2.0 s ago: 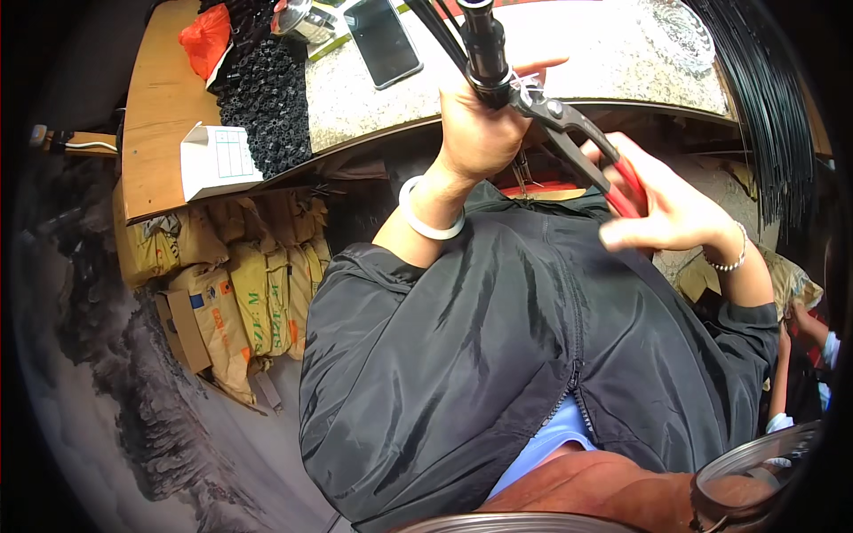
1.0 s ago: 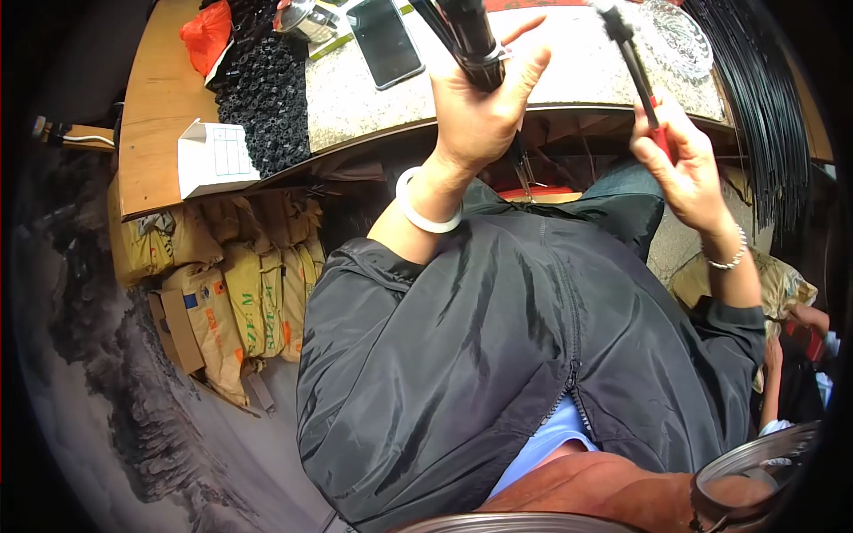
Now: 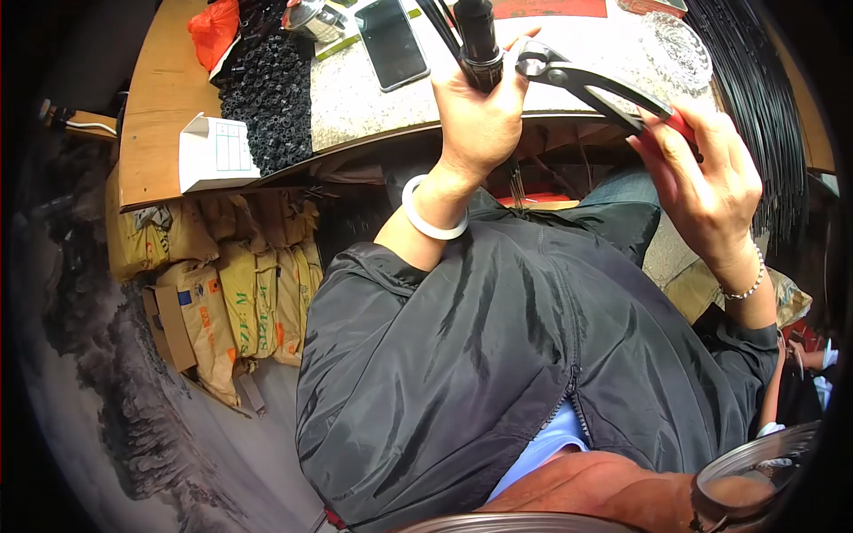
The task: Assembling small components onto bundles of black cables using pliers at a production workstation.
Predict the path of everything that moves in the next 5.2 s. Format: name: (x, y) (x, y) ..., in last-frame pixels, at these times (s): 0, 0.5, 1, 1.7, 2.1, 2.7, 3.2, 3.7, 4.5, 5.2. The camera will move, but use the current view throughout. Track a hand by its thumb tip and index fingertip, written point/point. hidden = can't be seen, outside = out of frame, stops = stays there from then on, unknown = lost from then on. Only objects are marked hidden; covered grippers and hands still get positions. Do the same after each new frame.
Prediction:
red-handled end-cutting pliers: (602, 91) (586, 144) (592, 146) (586, 143) (584, 148) (660, 34) (658, 38) (715, 37) (616, 174) (617, 231)
bundle of thin black ribs: (481, 77) (479, 93) (490, 97) (498, 100) (512, 102) (483, 98) (493, 99) (510, 105) (529, 121) (531, 116)
left hand: (525, 57)/(524, 29) (529, 61)/(538, 36) (548, 73)/(552, 49) (555, 81)/(559, 59) (558, 90)/(564, 66) (537, 80)/(538, 76) (538, 77)/(536, 52) (561, 86)/(563, 68) (580, 109)/(585, 93) (579, 105)/(589, 76)
right hand: (648, 143)/(661, 117) (625, 222)/(618, 153) (633, 228)/(611, 181) (614, 190)/(590, 127) (590, 185)/(603, 199) (673, 53)/(693, 59) (668, 52)/(686, 56) (679, 34)/(672, 43) (596, 105)/(602, 83) (571, 128)/(590, 106)

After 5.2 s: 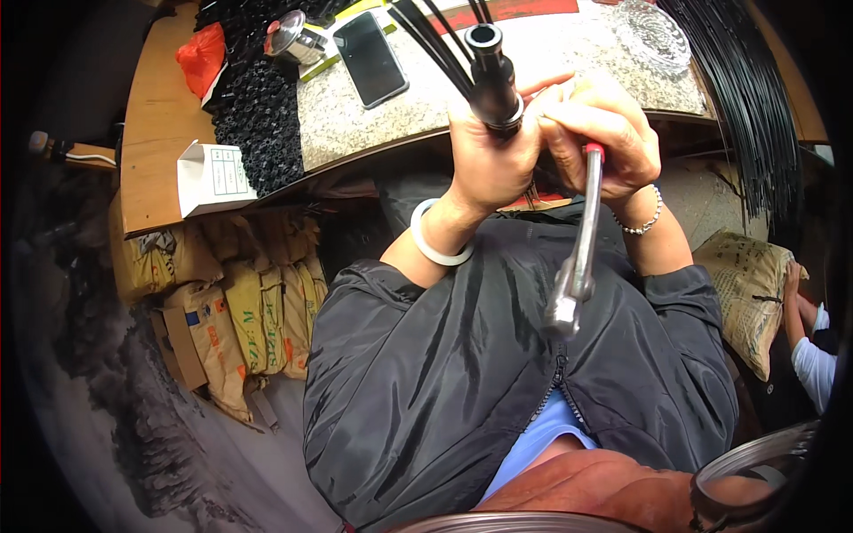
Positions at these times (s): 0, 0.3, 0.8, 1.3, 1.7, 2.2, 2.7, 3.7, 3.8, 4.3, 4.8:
red-handled end-cutting pliers: (585, 229) (570, 236) (563, 232) (567, 56) (566, 135) (572, 130) (567, 111) (596, 69) stops
bundle of thin black ribs: (501, 123) (495, 125) (489, 122) (476, 110) (458, 103) (466, 104) (452, 98) (655, 207) (670, 196) (587, 164) (589, 150)
left hand: (547, 106)/(556, 76) (540, 107)/(552, 75) (536, 105)/(543, 71) (521, 90)/(531, 71) (499, 71)/(508, 50) (509, 82)/(520, 58) (497, 61)/(504, 40) (560, 190)/(582, 221) (535, 149)/(527, 143) (404, 35)/(335, 28) (322, 68)/(289, 72)
right hand: (539, 130)/(553, 107) (521, 138)/(535, 112) (511, 135)/(522, 109) (515, 101)/(516, 59) (588, 177)/(573, 165) (596, 165)/(580, 169) (591, 147)/(600, 148) (737, 256)/(693, 214) (682, 192)/(647, 188) (593, 155)/(582, 139) (611, 131)/(597, 116)

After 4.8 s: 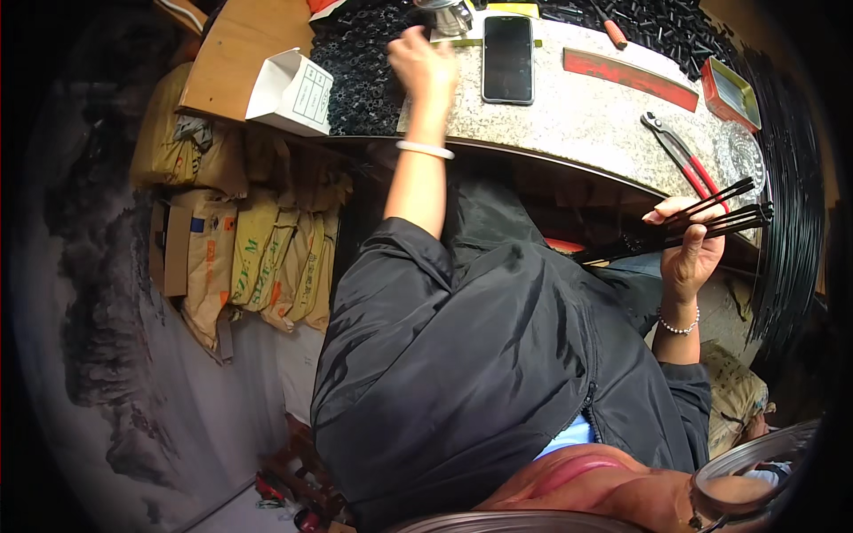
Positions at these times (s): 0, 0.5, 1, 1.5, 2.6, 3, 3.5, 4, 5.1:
bundle of thin black ribs: (673, 237) (675, 208) (655, 201) (655, 201) (664, 209) (667, 211) (682, 218) (677, 216) (675, 178)
small round black plastic cap: hidden hidden (670, 49) (717, 121) (710, 149) (713, 157) (717, 150) (706, 151) (727, 143)
left hand: (454, 44)/(422, 32) (409, 49)/(400, 42) (654, 39)/(669, 28) (704, 109)/(723, 104) (702, 173)/(723, 144) (700, 170)/(722, 139) (701, 164)/(734, 135) (695, 166)/(717, 140) (723, 178)/(782, 172)
right hand: (698, 232)/(688, 213) (672, 199)/(666, 203) (662, 195)/(649, 196) (659, 187)/(633, 177) (679, 192)/(671, 173) (686, 193)/(668, 167) (682, 180)/(680, 179) (690, 194)/(685, 178) (659, 166)/(656, 157)

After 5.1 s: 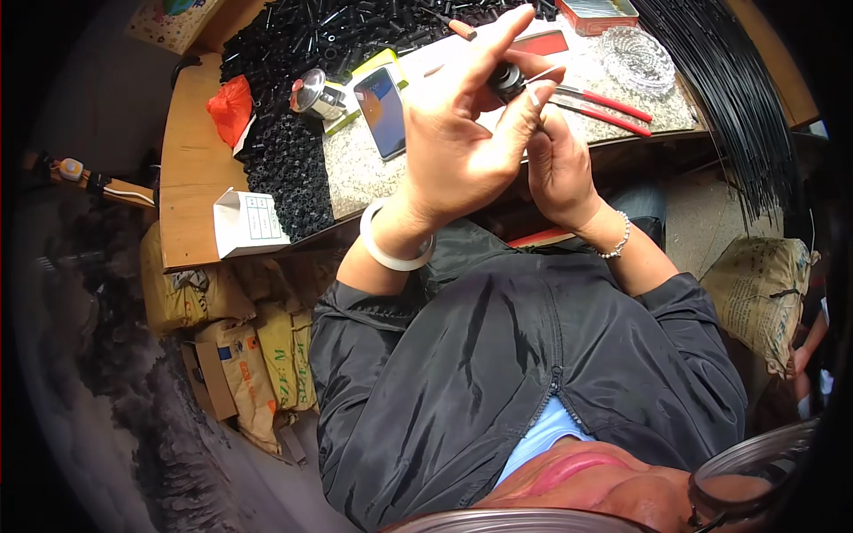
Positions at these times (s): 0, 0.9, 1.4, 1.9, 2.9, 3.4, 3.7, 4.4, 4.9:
red-handled end-cutting pliers: (593, 108) (593, 108) (581, 112) (571, 118) (571, 161) (572, 193) (566, 174) (570, 155) (627, 54)
bundle of thin black ribs: (520, 140) (453, 156) (452, 136) (457, 124) (477, 153) stops
small round black plastic cap: (507, 80) (445, 139) (444, 119) (451, 105) (474, 134) (486, 136) (486, 135) (477, 139) (479, 140)
left hand: (553, 106)/(561, 53) (488, 110)/(498, 92) (473, 92)/(488, 83) (471, 82)/(489, 73) (510, 110)/(526, 101) (516, 115)/(535, 105) (517, 114)/(535, 105) (507, 113)/(521, 102) (512, 114)/(529, 103)
right hand: (522, 133)/(521, 125) (572, 133)/(583, 128) (609, 150)/(604, 125) (614, 151)/(610, 118) (611, 222)/(591, 175) (618, 260)/(583, 228) (606, 215)/(566, 158) (583, 178)/(594, 180) (648, 71)/(663, 65)

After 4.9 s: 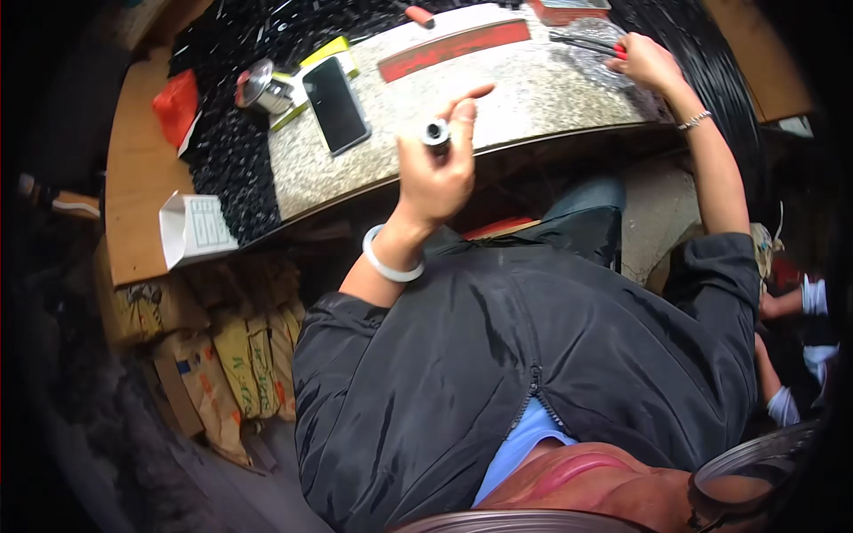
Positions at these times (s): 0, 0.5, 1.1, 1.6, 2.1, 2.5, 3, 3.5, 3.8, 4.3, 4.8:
red-handled end-cutting pliers: (593, 45) (603, 32) (556, 175) (609, 166) (541, 246) (532, 252) (580, 157) (533, 163) (534, 156) (537, 161) (560, 179)
bundle of thin black ribs: (439, 148) (457, 144) (478, 160) (467, 172) (470, 165) (461, 167) (464, 159) (424, 136) (429, 137) (442, 144) (414, 161)
small round black plastic cap: (435, 132) (455, 125) (476, 142) (464, 154) (469, 144) (459, 147) (462, 138) (420, 117) (422, 116) (437, 123) (330, 116)
left hand: (472, 104)/(490, 92) (487, 102)/(504, 93) (521, 121)/(536, 118) (507, 128)/(522, 130) (512, 119)/(532, 112) (502, 122)/(523, 108) (513, 132)/(507, 85) (465, 89)/(491, 79) (465, 87)/(495, 86) (471, 94)/(497, 88) (397, 82)/(426, 69)
right hand: (614, 62)/(631, 57) (615, 49)/(635, 55) (539, 113)/(546, 98) (529, 136)/(528, 117) (496, 160)/(508, 142) (483, 163)/(492, 144) (486, 143)/(488, 115) (563, 193)/(543, 185) (558, 194)/(533, 176) (564, 195)/(528, 163) (581, 207)/(555, 198)

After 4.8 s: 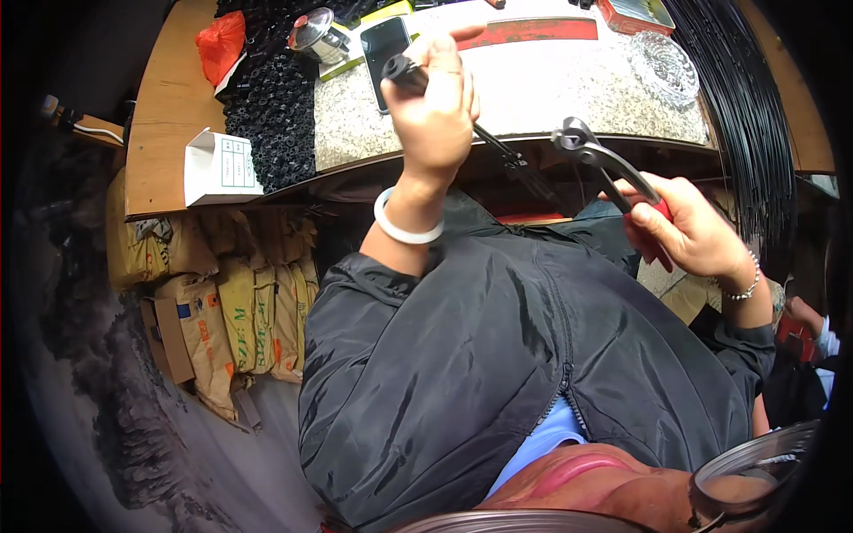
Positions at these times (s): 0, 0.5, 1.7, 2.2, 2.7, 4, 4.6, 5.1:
red-handled end-cutting pliers: (616, 177) (617, 154) (610, 136) (606, 149) (604, 152) (599, 202) (618, 230) (621, 224)
bundle of thin black ribs: (477, 131) (486, 126) (502, 101) (517, 115) (517, 122) (518, 121) (529, 125) (528, 124)
small round black plastic cap: (397, 69) (471, 106) (502, 82) (518, 96) (518, 101) (515, 98) (530, 103) (528, 103)
left hand: (475, 49)/(503, 43) (555, 105)/(552, 92) (541, 75)/(539, 76) (553, 100)/(556, 93) (552, 109)/(556, 103) (573, 99)/(571, 103) (584, 109)/(573, 58) (585, 119)/(574, 59)
right hand: (631, 208)/(606, 195) (632, 186)/(608, 165) (634, 167)/(601, 140) (625, 185)/(593, 153) (617, 187)/(608, 187) (579, 113)/(592, 107) (544, 134)/(567, 109) (542, 132)/(563, 106)

